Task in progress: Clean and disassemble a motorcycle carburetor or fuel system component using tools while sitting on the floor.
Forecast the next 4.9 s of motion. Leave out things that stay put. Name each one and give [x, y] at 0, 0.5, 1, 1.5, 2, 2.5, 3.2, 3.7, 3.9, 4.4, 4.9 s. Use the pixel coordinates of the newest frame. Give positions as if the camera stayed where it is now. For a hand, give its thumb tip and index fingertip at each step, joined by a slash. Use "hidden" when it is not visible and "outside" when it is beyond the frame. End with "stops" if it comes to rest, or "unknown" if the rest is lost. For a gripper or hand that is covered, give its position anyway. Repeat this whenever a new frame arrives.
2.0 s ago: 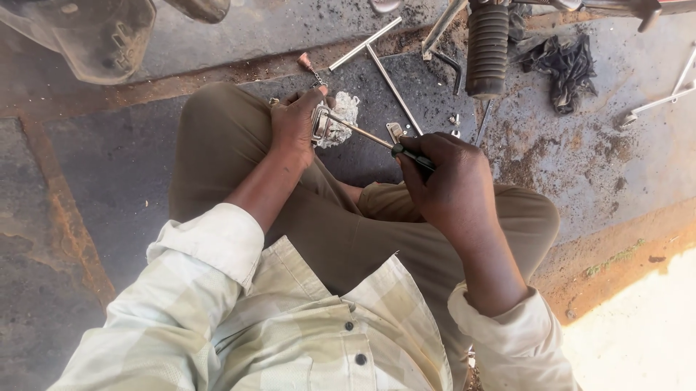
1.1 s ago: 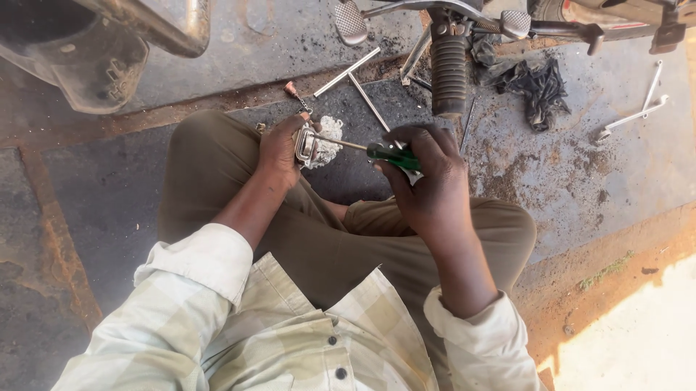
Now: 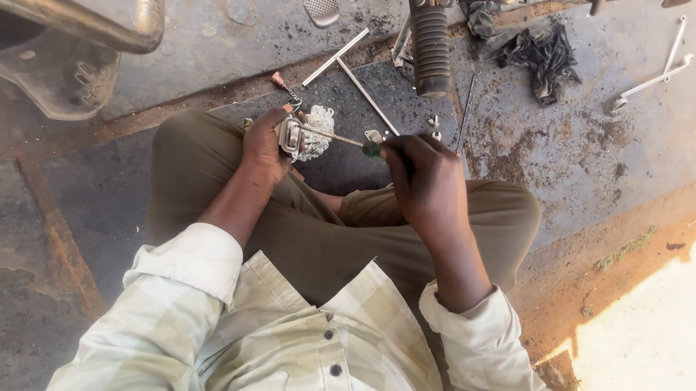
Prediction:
green-handled screwdriver: [359, 144] [379, 113] [377, 120] [377, 126] stops
metal valve housing: [290, 136] [289, 135] [296, 134] [312, 139] [315, 143] [313, 143] [315, 141] [313, 139] [313, 134] [351, 153] [307, 120]
small curved metal stopper plate: hidden hidden hidden hidden hidden hidden [316, 142] [314, 139] [319, 140] [328, 141] [337, 142]
left hand: [287, 107]/[293, 110] [280, 107]/[290, 108] [287, 105]/[304, 114] [307, 113]/[319, 120] [315, 117]/[321, 121] [312, 117]/[321, 124] [312, 116]/[326, 126] [306, 115]/[321, 121] [325, 140]/[327, 119] [344, 164]/[359, 142] [299, 109]/[307, 97]
right hand: [389, 148]/[393, 147] [398, 131]/[399, 124] [392, 124]/[409, 113] [335, 137]/[337, 129] [331, 141]/[337, 136] [332, 144]/[333, 138] [344, 137]/[348, 132] [354, 132]/[349, 129] [349, 137]/[332, 135] [354, 124]/[329, 129] [346, 117]/[322, 130]

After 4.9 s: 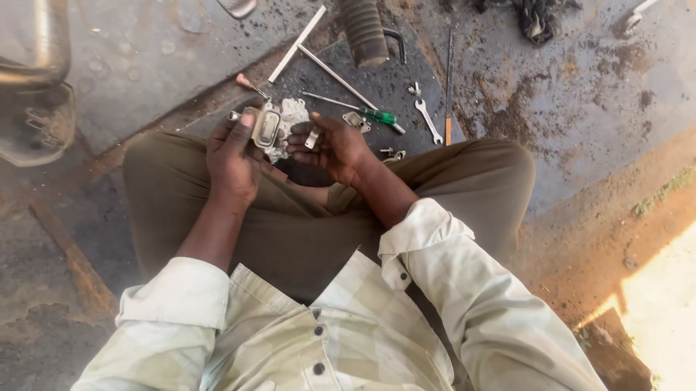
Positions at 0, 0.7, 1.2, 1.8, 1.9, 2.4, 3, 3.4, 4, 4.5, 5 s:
metal valve housing: [264, 127] outside outside outside [226, 12] [226, 100] [239, 155] [242, 153] [246, 147] [242, 143] [253, 138]
small curved metal stopper plate: [312, 138] [239, 74] [230, 40] [232, 49] [238, 42] [299, 117] hidden hidden hidden hidden hidden
thin flat metal reed plate: [268, 128] hidden hidden hidden hidden [228, 101] [254, 164] [259, 158] [263, 153] [271, 170] [272, 161]
left hand: [252, 119]/[259, 104] [217, 14]/outside [209, 15]/outside [199, 7]/outside [205, 8]/outside [197, 73]/[221, 66] [219, 155]/[217, 105] [221, 150]/[216, 102] [230, 151]/[218, 100] [226, 146]/[216, 101] [246, 137]/[232, 107]
right hand: [314, 111]/[294, 130] [263, 45]/[217, 50] [254, 27]/[221, 23] [254, 29]/[220, 26] [251, 26]/[225, 25] [297, 91]/[274, 99] [264, 186]/[283, 151] [290, 163]/[293, 146] [306, 155]/[293, 142] [304, 160]/[284, 140] [308, 127]/[287, 135]

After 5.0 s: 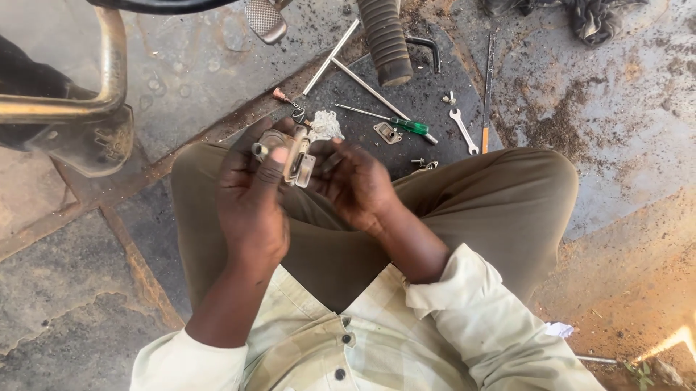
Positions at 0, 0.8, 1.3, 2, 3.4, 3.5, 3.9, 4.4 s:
metal valve housing: [285, 152] [307, 168] [321, 165] [317, 166] [246, 186] [251, 189] [260, 183] [226, 169]
white cotton rag: [324, 127] [324, 127] [324, 127] [324, 127] [338, 125] [347, 141] [323, 145] [249, 153]
thin flat metal reed plate: [304, 171] [316, 26] outside hidden hidden hidden hidden hidden
left hand: [278, 152]/[267, 124] [294, 149]/[305, 150] [311, 146]/[321, 152] [308, 146]/[318, 154] [200, 179]/[247, 146] [209, 184]/[251, 154] [223, 180]/[240, 142] [191, 159]/[203, 109]
right hand: [338, 139]/[319, 146] [350, 132]/[350, 126] outside outside [345, 131]/[351, 116] [348, 130]/[350, 117] [328, 120]/[330, 103] [258, 209]/[235, 177]

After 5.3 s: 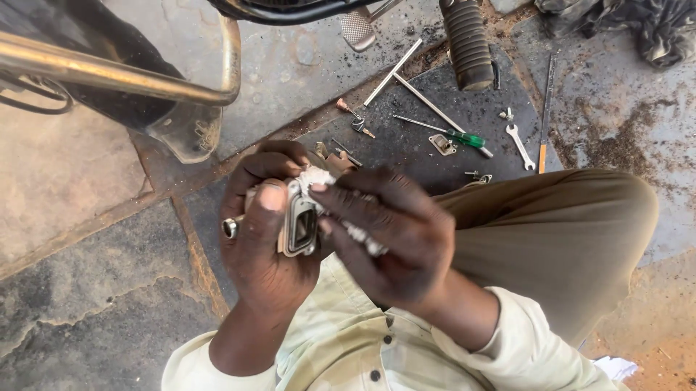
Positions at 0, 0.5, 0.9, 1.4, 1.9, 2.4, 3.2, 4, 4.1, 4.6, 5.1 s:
metal valve housing: [294, 220] [274, 218] [304, 223] [284, 207] [291, 204] [282, 206] [302, 218] [288, 200] [296, 202] [286, 212] [278, 208]
white cotton rag: [337, 201] [345, 259] [364, 201] [304, 198] [314, 203] [355, 233] [358, 190] [306, 203] [315, 200] [414, 202] [377, 188]
left hand: [267, 197]/[292, 179] [222, 197]/[260, 182] [272, 199]/[298, 194] [246, 178]/[269, 176] [287, 164]/[279, 194] [266, 158]/[272, 181] [271, 164]/[304, 168] [265, 153]/[266, 189] [288, 153]/[270, 195] [244, 148]/[285, 167] [245, 151]/[278, 168]
right hand: [325, 219]/[327, 186] [343, 260]/[322, 250] [361, 222]/[357, 178] [331, 271]/[299, 215] [324, 262]/[306, 215] [346, 241]/[336, 231] [345, 204]/[353, 184] [329, 231]/[310, 204] [317, 233]/[311, 207] [432, 157]/[404, 157] [354, 178]/[356, 165]

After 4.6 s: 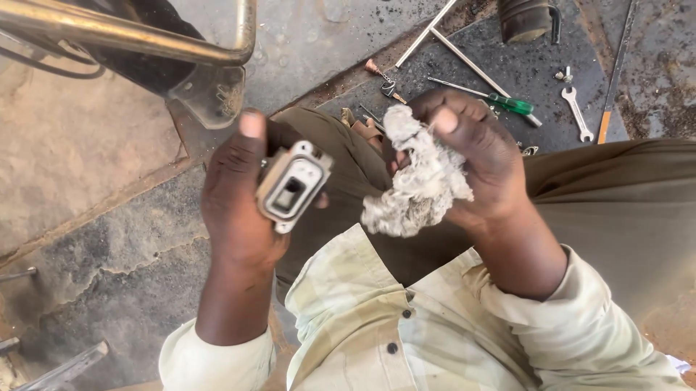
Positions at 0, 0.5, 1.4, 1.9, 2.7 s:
metal valve housing: [291, 188] [287, 184] [272, 185] [260, 184] [298, 209]
white cotton rag: [415, 177] [381, 161] [375, 163] [354, 238] [376, 221]
left hand: [243, 124]/[289, 142] [249, 127]/[284, 143] [233, 131]/[256, 148] [205, 130]/[238, 144] [235, 168]/[279, 184]
right hand: [447, 122]/[416, 124] [363, 150]/[363, 135] [376, 153]/[361, 138] [331, 240]/[324, 226] [331, 213]/[355, 208]

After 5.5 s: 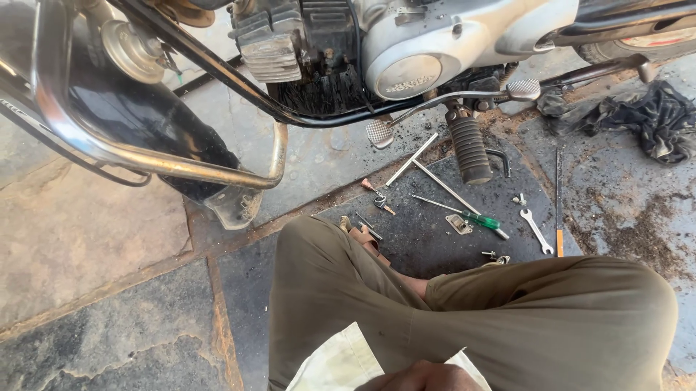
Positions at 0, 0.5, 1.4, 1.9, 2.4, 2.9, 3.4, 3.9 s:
metal valve housing: hidden hidden [297, 270] [312, 276] [306, 275] [309, 264] [312, 274] [306, 262]
white cotton rag: hidden hidden [423, 246] [371, 294] [334, 273] [349, 341] [362, 287] [337, 301]

